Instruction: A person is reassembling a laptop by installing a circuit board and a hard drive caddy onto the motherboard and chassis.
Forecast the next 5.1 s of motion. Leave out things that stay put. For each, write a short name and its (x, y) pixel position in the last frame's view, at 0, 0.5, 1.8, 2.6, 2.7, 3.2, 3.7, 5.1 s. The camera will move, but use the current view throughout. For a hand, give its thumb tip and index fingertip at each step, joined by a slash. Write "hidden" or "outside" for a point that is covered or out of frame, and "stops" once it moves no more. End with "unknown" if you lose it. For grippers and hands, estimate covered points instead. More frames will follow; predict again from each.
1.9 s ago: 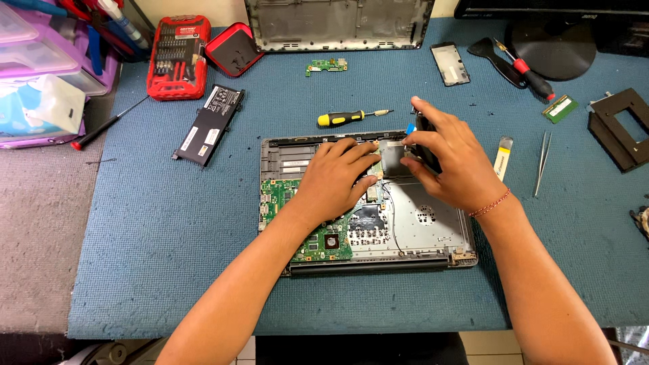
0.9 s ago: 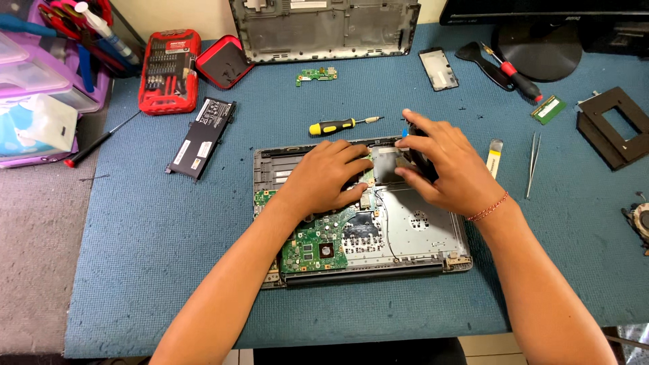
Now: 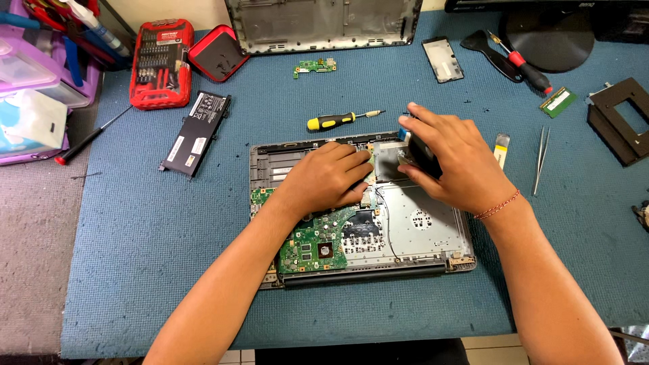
black hard drive caddy: (422, 153) (422, 153) (422, 155) (422, 156) (422, 156) (423, 157) (424, 156) (402, 167)
left hand: (371, 182)/(369, 166) (369, 182)/(366, 166) (368, 182)/(368, 161) (372, 182)/(371, 160) (372, 181)/(372, 161) (373, 182)/(373, 160) (374, 180)/(372, 163) (360, 182)/(362, 151)
right hand: (406, 167)/(401, 119) (405, 167)/(401, 120) (404, 169)/(399, 121) (405, 170)/(400, 122) (405, 169)/(400, 122) (405, 169)/(401, 122) (407, 168)/(403, 121) (385, 191)/(375, 170)

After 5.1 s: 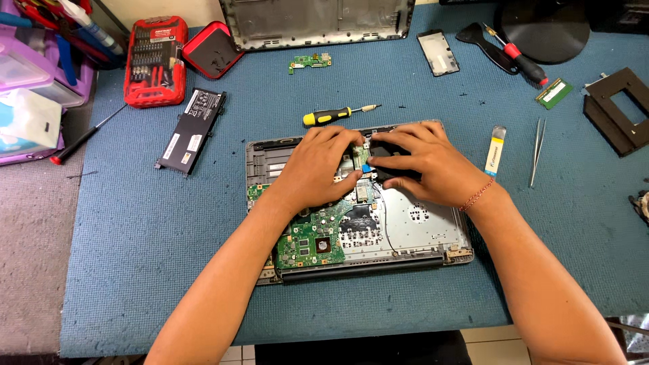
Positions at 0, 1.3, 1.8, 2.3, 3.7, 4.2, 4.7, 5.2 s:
left hand: (356, 177)/(358, 145) (357, 180)/(356, 153) (361, 174)/(357, 163) stops
right hand: (381, 184)/(371, 164) (390, 177)/(382, 147) (395, 166)/(398, 155) (402, 176)/(390, 142) (392, 174)/(385, 160) (395, 174)/(386, 151) (395, 171)/(383, 149) (399, 173)/(392, 131)

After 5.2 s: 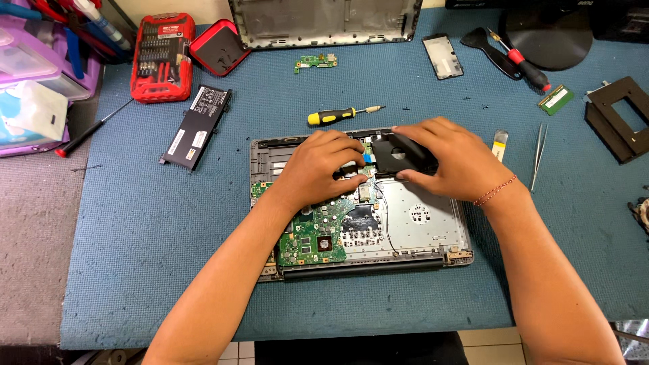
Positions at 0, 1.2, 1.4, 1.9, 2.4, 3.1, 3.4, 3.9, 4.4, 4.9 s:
left hand: (365, 175)/(358, 166) (389, 187)/(391, 138) (388, 176)/(389, 137) (387, 181)/(388, 143) (385, 178)/(391, 128) (386, 180)/(394, 130) (386, 181)/(394, 132) (390, 178)/(399, 123) (385, 188)/(396, 119) (379, 180)/(389, 126)
right hand: (403, 175)/(396, 132) (424, 176)/(421, 132) (434, 160)/(429, 129) (434, 150)/(420, 137) (426, 138)/(429, 130) (427, 137)/(431, 136) (431, 125)/(437, 130) (422, 185)/(420, 132) (426, 180)/(423, 135) (427, 179)/(421, 136)

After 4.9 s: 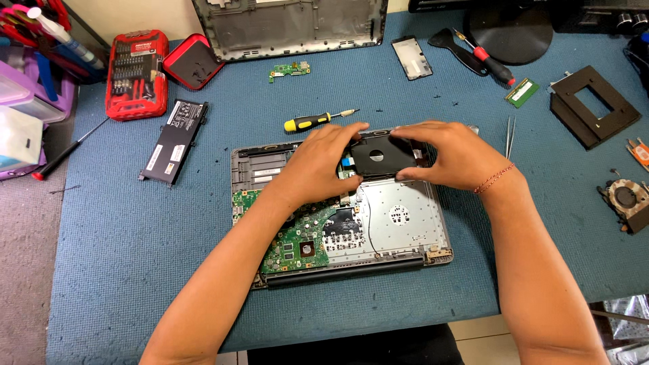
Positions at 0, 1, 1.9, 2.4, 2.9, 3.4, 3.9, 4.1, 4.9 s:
left hand: (356, 181)/(361, 127) (354, 180)/(361, 123) (355, 180)/(361, 123) (355, 181)/(361, 123) (354, 182)/(360, 123) (354, 180)/(361, 125) (356, 182)/(366, 130) (356, 181)/(365, 131) (359, 175)/(364, 112)
right hand: (402, 177)/(393, 135) (403, 180)/(391, 128) (400, 182)/(392, 132) (408, 188)/(408, 122) (425, 151)/(408, 137) (411, 151)/(404, 136) (410, 152)/(401, 137) (406, 152)/(403, 132) (406, 138)/(401, 130)

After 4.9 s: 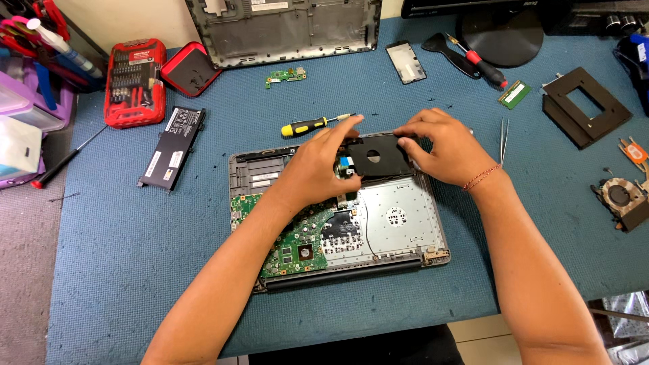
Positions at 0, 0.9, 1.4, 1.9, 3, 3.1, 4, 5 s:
black hard drive caddy: (381, 156) (380, 158) (381, 159) (381, 157) (382, 156) (382, 157) (382, 158) (394, 161)
left hand: (355, 178)/(359, 116) (355, 182)/(357, 118) (353, 185)/(358, 120) (351, 183)/(358, 120) (351, 181)/(360, 122) (352, 180)/(359, 121) (351, 185)/(358, 124) (360, 182)/(366, 137)
right hand: (401, 141)/(397, 134) (402, 145)/(398, 138) (404, 149)/(399, 138) (406, 149)/(401, 139) (407, 150)/(399, 134) (403, 150)/(396, 135) (401, 159)/(400, 135) (400, 162)/(401, 143)

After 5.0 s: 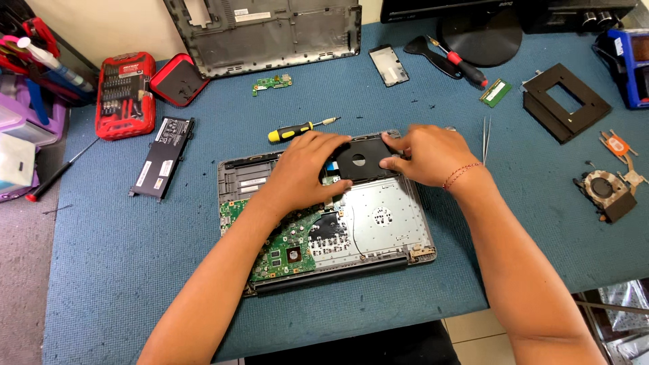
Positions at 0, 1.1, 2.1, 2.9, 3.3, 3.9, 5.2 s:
black hard drive caddy: (368, 160) (358, 158) (362, 155) (368, 154) (368, 154) (368, 154) (415, 204)
open laptop chassis with motherboard: (326, 213) (326, 213) (326, 213) (327, 213) (326, 210) (312, 189) (320, 226)
left hand: (346, 183)/(350, 139) (344, 184)/(346, 143) (346, 184)/(345, 151) (258, 166)/(228, 147) (224, 158)/(184, 140) (177, 155)/(153, 133) (414, 205)/(407, 176)
right hand: (385, 162)/(386, 143) (386, 155)/(385, 140) (415, 146)/(398, 141) (404, 144)/(401, 137) (392, 133)/(397, 126) (412, 111)/(427, 70) (440, 190)/(457, 145)

